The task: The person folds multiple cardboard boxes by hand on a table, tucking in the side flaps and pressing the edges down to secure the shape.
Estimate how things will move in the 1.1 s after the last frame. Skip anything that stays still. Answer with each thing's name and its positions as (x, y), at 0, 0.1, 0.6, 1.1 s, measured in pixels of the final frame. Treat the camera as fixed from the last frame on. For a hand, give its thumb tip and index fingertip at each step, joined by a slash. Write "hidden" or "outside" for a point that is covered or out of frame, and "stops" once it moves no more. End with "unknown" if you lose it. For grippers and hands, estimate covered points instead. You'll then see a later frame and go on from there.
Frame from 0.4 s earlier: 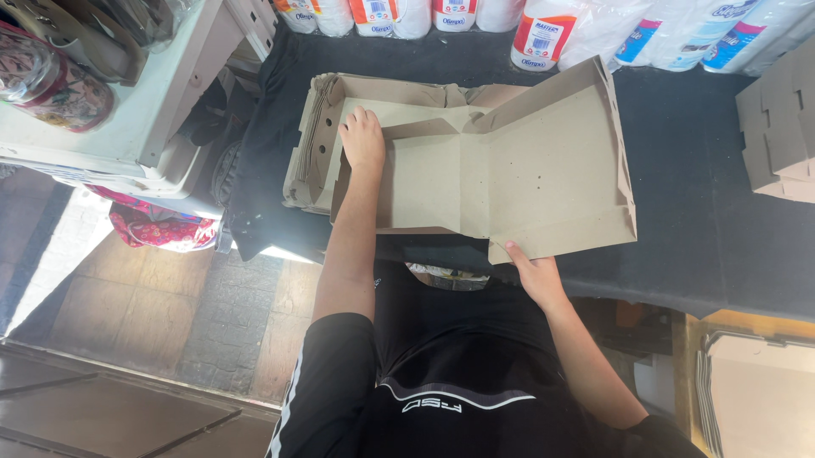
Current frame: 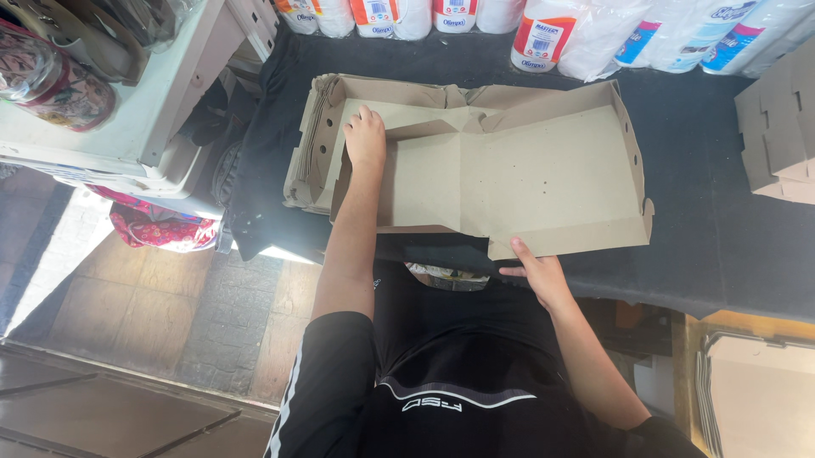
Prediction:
left hand: (371, 127)/(370, 128) (371, 128)/(370, 128) (369, 134)/(372, 130) (354, 146)/(356, 138)
right hand: (512, 245)/(520, 236) (515, 243)/(506, 251) (480, 266)/(469, 257) (449, 258)/(448, 237)

